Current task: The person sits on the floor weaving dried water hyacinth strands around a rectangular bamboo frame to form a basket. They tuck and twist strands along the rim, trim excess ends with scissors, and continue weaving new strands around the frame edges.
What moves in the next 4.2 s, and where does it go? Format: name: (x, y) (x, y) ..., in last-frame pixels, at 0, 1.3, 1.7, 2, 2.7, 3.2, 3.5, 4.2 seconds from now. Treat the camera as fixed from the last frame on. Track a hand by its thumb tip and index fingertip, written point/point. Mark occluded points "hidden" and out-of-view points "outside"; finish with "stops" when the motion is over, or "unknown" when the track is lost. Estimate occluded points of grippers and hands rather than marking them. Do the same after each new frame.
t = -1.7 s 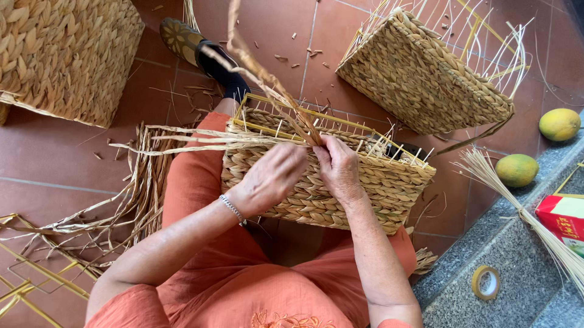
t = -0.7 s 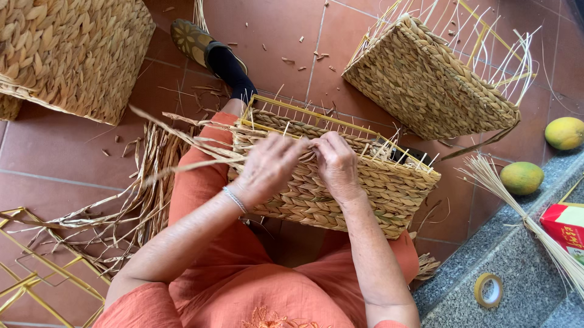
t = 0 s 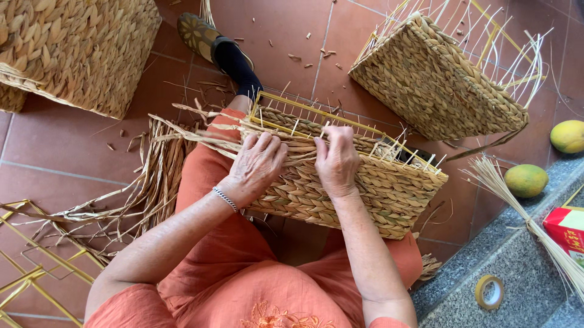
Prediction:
dried water hyacinth weaving strands: (226, 142) (243, 131) (239, 129) (215, 131) (212, 136) (211, 145) (200, 136) (272, 109)
left hand: (282, 166)/(282, 147) (305, 152)/(300, 153) (293, 156)/(304, 139) (270, 144)/(278, 130) (267, 161)/(271, 153) (267, 149)/(270, 141) (262, 129)/(266, 117) (297, 132)/(297, 124)
right hand: (318, 136)/(324, 131) (317, 143)/(317, 135) (308, 146)/(309, 139) (308, 139)/(310, 139) (308, 132)/(308, 129) (300, 148)/(297, 131) (294, 140)/(296, 132) (307, 136)/(308, 130)

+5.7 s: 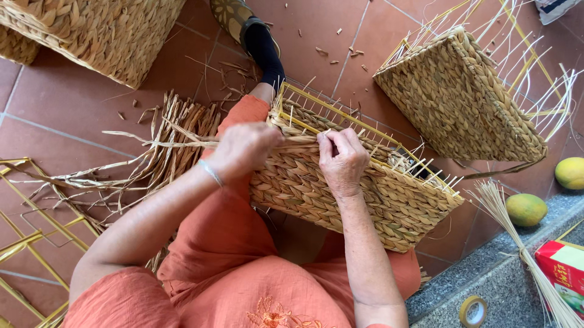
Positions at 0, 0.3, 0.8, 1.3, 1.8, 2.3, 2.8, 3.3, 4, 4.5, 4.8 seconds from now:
partly woven rectangular basket: (349, 179) (349, 179) (350, 179) (349, 179) (349, 177) (348, 176) (348, 174) (344, 173) (342, 169) stops
dried water hyacinth weaving strands: (214, 142) (211, 141) (235, 141) (237, 96) (265, 99) (262, 111) (274, 129) (240, 116) (276, 89) (262, 97) (222, 103)
left hand: (274, 142)/(276, 139) (269, 141)/(276, 131) (269, 157)/(272, 146) (288, 141)/(295, 121) (303, 135)/(303, 133) (298, 152)/(306, 137) (274, 125)/(262, 124) (269, 159)/(263, 129) (285, 148)/(297, 132) (285, 141)/(284, 137) (274, 121)/(291, 98)
right hand: (321, 133)/(324, 136) (319, 127)/(321, 127) (311, 131)/(312, 129) (311, 138)/(312, 130) (320, 137)/(320, 130) (309, 131)/(308, 128) (305, 128)/(309, 131) (303, 123)/(296, 118) (304, 126)/(307, 118) (298, 124)/(300, 113) (298, 126)/(298, 119)

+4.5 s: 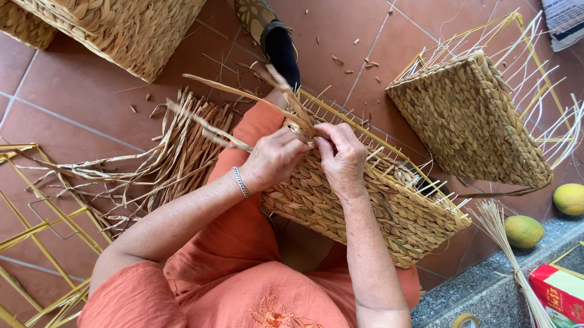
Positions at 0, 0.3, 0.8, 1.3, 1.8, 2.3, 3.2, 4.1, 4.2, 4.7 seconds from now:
partly woven rectangular basket: (359, 188) (359, 186) (357, 185) (354, 181) (351, 178) (353, 174) (349, 172) (349, 175) stops
dried water hyacinth weaving strands: (283, 109) (244, 113) (223, 139) (271, 133) (252, 130) (299, 117) (303, 134) (299, 139) (299, 138) (305, 140)
left hand: (302, 154)/(301, 150) (293, 134)/(315, 114) (295, 146)/(286, 141) (278, 152)/(272, 143) (224, 136)/(226, 123) (288, 140)/(303, 121) (294, 123)/(300, 118) (306, 121)/(305, 134) (305, 121)/(310, 133) (294, 113)/(293, 111)
right hand: (317, 138)/(320, 128) (317, 141)/(318, 135) (319, 133)/(322, 135) (316, 130)/(310, 125) (299, 145)/(297, 128) (308, 150)/(305, 144) (295, 152)/(302, 147) (294, 161)/(303, 149) (293, 159)/(304, 149) (306, 151)/(317, 148)

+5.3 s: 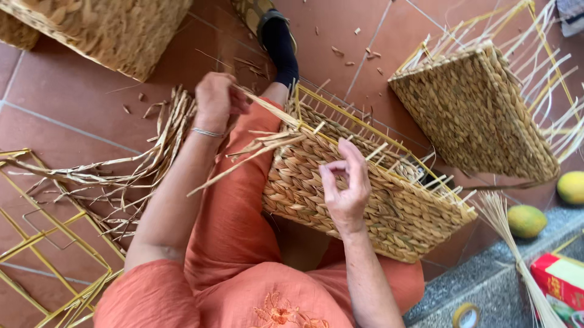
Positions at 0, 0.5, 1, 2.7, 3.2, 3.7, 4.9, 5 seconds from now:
partly woven rectangular basket: (358, 184) (352, 198) (358, 208) (339, 149) (361, 219) (308, 132) (355, 180) (360, 180)
orange-handled scissors: hidden outside outside outside outside outside (439, 270) (439, 262)
dried water hyacinth weaving strands: (274, 128) (256, 128) (239, 125) hidden hidden hidden (253, 55) (253, 55)
left hand: (231, 71)/(239, 74) (255, 93)/(272, 104) (277, 112)/(274, 117) (264, 109)/(250, 89) unknown
right hand: (324, 167)/(341, 147) (400, 245)/(408, 243) (438, 232)/(441, 229) (414, 223)/(433, 223) (368, 257)/(406, 266) outside (404, 262)/(436, 259) (405, 252)/(437, 246)

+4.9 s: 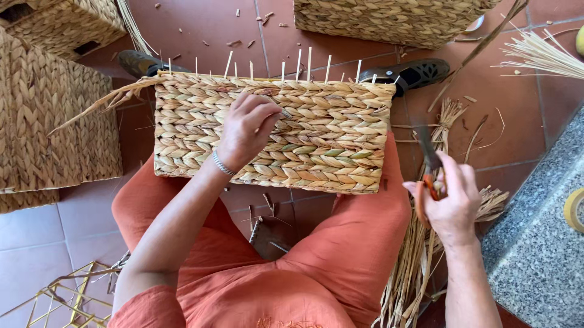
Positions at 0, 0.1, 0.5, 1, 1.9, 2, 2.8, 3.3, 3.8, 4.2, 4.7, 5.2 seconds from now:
orange-handled scissors: (429, 169) (411, 159) (394, 122) (393, 116) (392, 113) (393, 113) (393, 112) (374, 122) (320, 103) (304, 98) (341, 93) (345, 104)
left hand: (275, 118)/(277, 110) (289, 111)/(294, 102) (343, 77)/(347, 76) (341, 80)/(359, 68) (348, 82)/(361, 69) (347, 83)/(360, 69) (356, 57)/(352, 53) (271, 96)/(282, 96) (269, 81)/(270, 81) (280, 85)/(277, 85) (269, 86)/(281, 75) (289, 111)/(288, 99)
right hand: (406, 184)/(441, 156) (393, 172)/(423, 141) (392, 148)/(402, 113) (394, 142)/(402, 107) (391, 134)/(399, 102) (387, 134)/(397, 101) (385, 131)/(397, 98) (375, 150)/(382, 111) (331, 130)/(325, 91) (317, 117)/(308, 87) (354, 121)/(354, 81) (355, 131)/(357, 90)

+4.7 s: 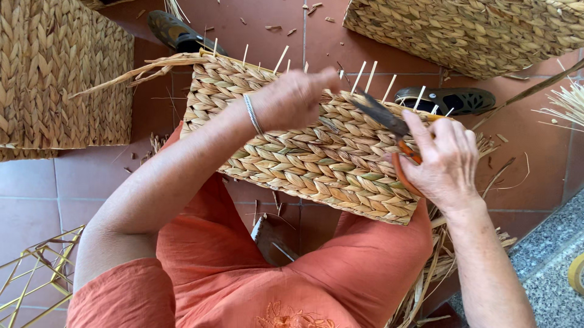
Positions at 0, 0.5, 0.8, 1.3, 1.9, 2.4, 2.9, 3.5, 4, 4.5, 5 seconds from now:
partly woven rectangular basket: (308, 141) (310, 144) (311, 143) (313, 143) (313, 144) (312, 148) (312, 148) (315, 142) (311, 135) (305, 127) (287, 104)
orange-handled scissors: (399, 134) (398, 144) (394, 151) (355, 141) (351, 141) (398, 148) (464, 204) (433, 187) (438, 186) (446, 184) (436, 175)
left hand: (311, 98)/(327, 89) (323, 126)/(325, 114) (322, 104)/(323, 100) (323, 114)/(325, 113) (326, 115)/(327, 113) (286, 77)/(285, 77) (246, 226)/(254, 211) (215, 132)/(201, 119) (193, 116)/(201, 115) (193, 105)/(201, 104) (209, 131)/(178, 89)
right hand: (392, 154)/(406, 115) (391, 164)/(407, 125) (387, 170)/(400, 133) (352, 156)/(355, 120) (343, 160)/(349, 117) (380, 166)/(402, 125) (443, 206)/(462, 188) (406, 189)/(430, 177) (414, 183)/(443, 172) (425, 178)/(450, 169) (424, 164)/(451, 150)

